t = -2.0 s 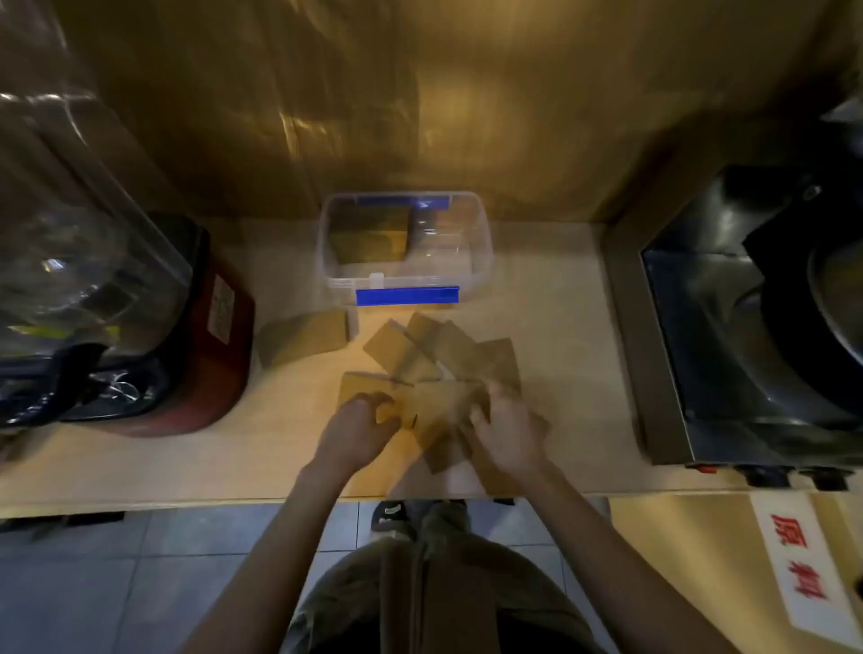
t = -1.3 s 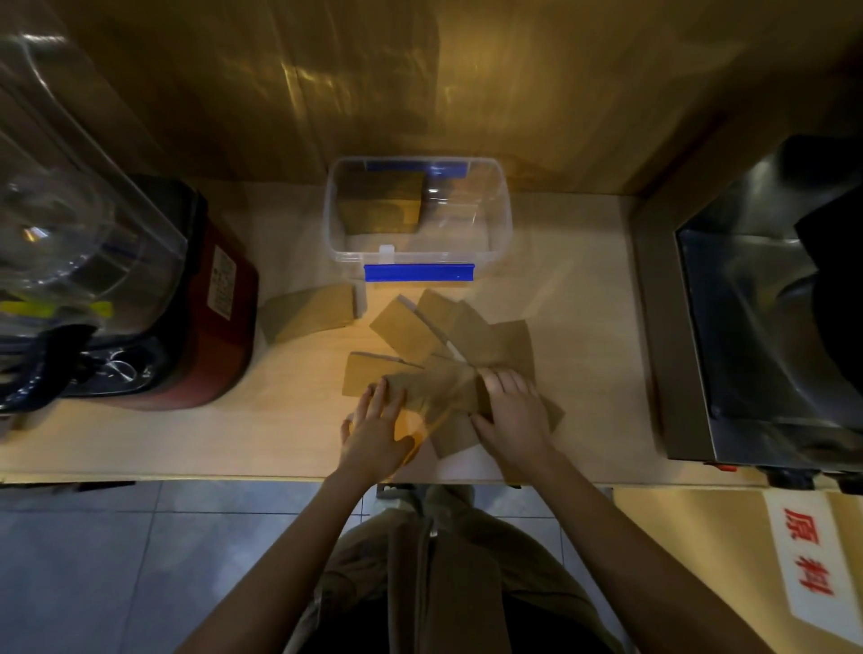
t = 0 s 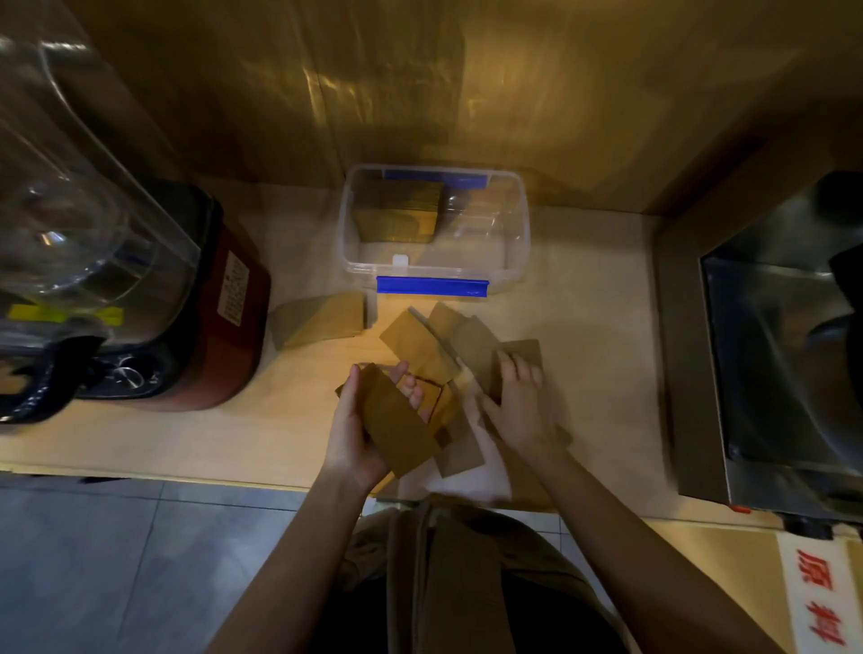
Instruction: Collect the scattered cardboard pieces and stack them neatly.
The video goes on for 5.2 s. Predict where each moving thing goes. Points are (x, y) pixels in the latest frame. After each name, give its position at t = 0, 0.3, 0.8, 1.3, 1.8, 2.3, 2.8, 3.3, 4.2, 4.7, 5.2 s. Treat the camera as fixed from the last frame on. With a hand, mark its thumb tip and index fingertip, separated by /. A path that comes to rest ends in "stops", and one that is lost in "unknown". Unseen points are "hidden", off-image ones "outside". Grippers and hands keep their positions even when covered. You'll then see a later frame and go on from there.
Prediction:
brown cardboard sleeve stack: (395, 419) (386, 426) (363, 436) (355, 442) (357, 440) (347, 437) (335, 448) (321, 472) (365, 472) (366, 469) (387, 438)
brown cardboard sleeve: (418, 345) (418, 345) (418, 345) (406, 342) (406, 347) (365, 397) hidden hidden hidden hidden hidden
brown cardboard sleeve: (476, 351) (475, 346) (417, 337) (419, 334) (415, 339) (363, 392) hidden hidden hidden hidden hidden
brown cardboard sleeve: (415, 395) (415, 395) (415, 395) (415, 395) (415, 395) (415, 395) (415, 395) (366, 400) (443, 419) (442, 415) (402, 437)
brown cardboard sleeve: (457, 444) (457, 444) (457, 444) (457, 444) (457, 444) hidden hidden hidden (452, 440) (450, 425) (409, 442)
left hand: (364, 365)/(413, 362) (343, 371)/(403, 369) (311, 386)/(379, 377) (303, 393)/(367, 381) (307, 391)/(369, 380) (313, 386)/(378, 373) (309, 415)/(341, 397) (282, 437)/(324, 418) (347, 428)/(378, 418) (338, 424)/(380, 414) (371, 408)/(419, 391)
right hand: (480, 388)/(504, 350) (472, 381)/(503, 342) (413, 372)/(439, 332) (404, 368)/(439, 344) (409, 376)/(440, 345) (364, 446)/(390, 394) (378, 436)/(375, 432) (392, 430)/(391, 392) (433, 462)/(470, 434) (423, 456)/(463, 424) (391, 483)/(418, 424)

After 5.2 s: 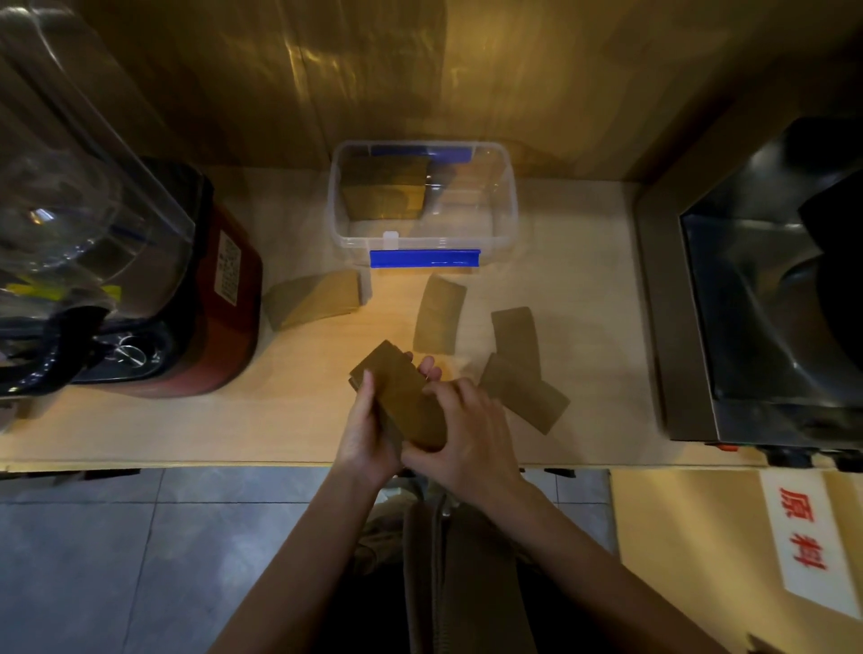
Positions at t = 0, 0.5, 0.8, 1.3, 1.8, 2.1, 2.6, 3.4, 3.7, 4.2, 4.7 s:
brown cardboard sleeve stack: (394, 399) (426, 393) (437, 388) (438, 380) (429, 380) (426, 384) (411, 382) (381, 375) (363, 370) (376, 370) (397, 386)
brown cardboard sleeve: (440, 314) (440, 314) (440, 314) (440, 314) (440, 314) (440, 314) (440, 314) (440, 314) (433, 324) (436, 333) (412, 330)
brown cardboard sleeve: (515, 340) (515, 340) (515, 340) (515, 336) (512, 339) (512, 337) (435, 339) hidden hidden hidden hidden
brown cardboard sleeve: (525, 392) (508, 383) (513, 392) (510, 345) (505, 347) (505, 346) (437, 347) hidden hidden hidden hidden
left hand: (377, 367)/(420, 355) (416, 350)/(435, 348) (426, 345)/(444, 344) (424, 337)/(448, 338) (415, 337)/(435, 339) (409, 342)/(431, 343) (387, 338)/(431, 339) (359, 335)/(388, 336) (339, 332)/(370, 333) (357, 331)/(385, 336) (374, 343)/(415, 340)
right hand: (400, 441)/(422, 386) (513, 404)/(523, 376) (526, 426)/(539, 388) (509, 371)/(539, 347) (495, 372)/(537, 349) (498, 374)/(537, 351) (436, 388)/(455, 350) (446, 336)/(432, 313) (443, 314)/(412, 293) (468, 332)/(470, 328) (409, 358)/(424, 336)

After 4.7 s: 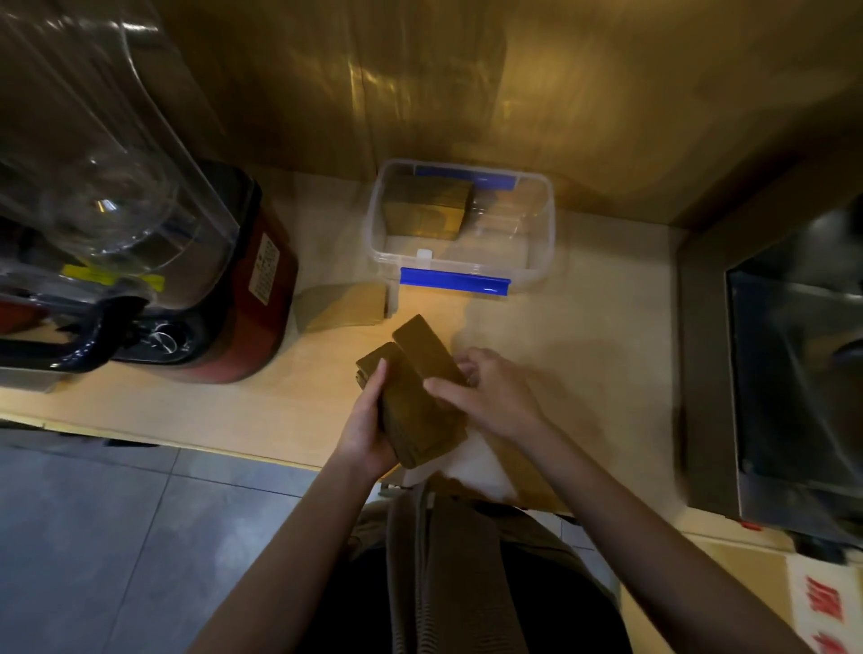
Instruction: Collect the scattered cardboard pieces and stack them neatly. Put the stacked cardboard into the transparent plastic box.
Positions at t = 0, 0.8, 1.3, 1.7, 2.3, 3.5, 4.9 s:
brown cardboard sleeve stack: (407, 407) (436, 411) (461, 404) (461, 392) (458, 382) (341, 302) (401, 353)
left hand: (390, 362)/(431, 363) (437, 398)/(463, 390) (439, 414)/(437, 381) (434, 405)/(430, 364) (423, 383)/(416, 354) (307, 313)/(301, 314) (378, 363)/(363, 334)
right hand: (423, 381)/(441, 360) (455, 428)/(444, 427) (487, 416)/(482, 391) (488, 411)/(499, 376) (493, 397)/(503, 369) (372, 293)/(373, 301) (431, 366)/(431, 340)

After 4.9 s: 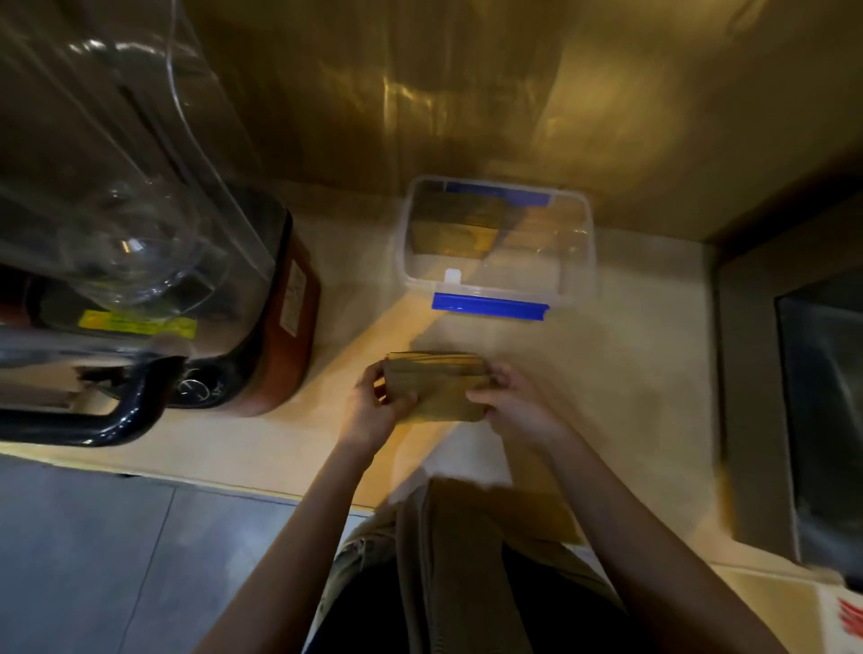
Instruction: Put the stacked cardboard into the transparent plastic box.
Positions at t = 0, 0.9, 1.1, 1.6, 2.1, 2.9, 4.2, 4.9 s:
brown cardboard sleeve stack: (437, 386) (501, 420) (498, 420) (492, 418) (493, 391) (469, 246) (457, 240) (458, 240)
left hand: (415, 397)/(396, 364) (485, 439)/(461, 383) (481, 438)/(455, 380) (470, 436)/(447, 383) (463, 407)/(454, 373) (435, 259)/(435, 214) (430, 256)/(417, 199) (433, 259)/(416, 202)
right hand: (470, 399)/(468, 371) (526, 446)/(546, 398) (524, 446)/(553, 394) (521, 439)/(534, 399) (523, 416)/(529, 390) (494, 269)/(501, 242) (494, 211)/(481, 230) (500, 214)/(487, 222)

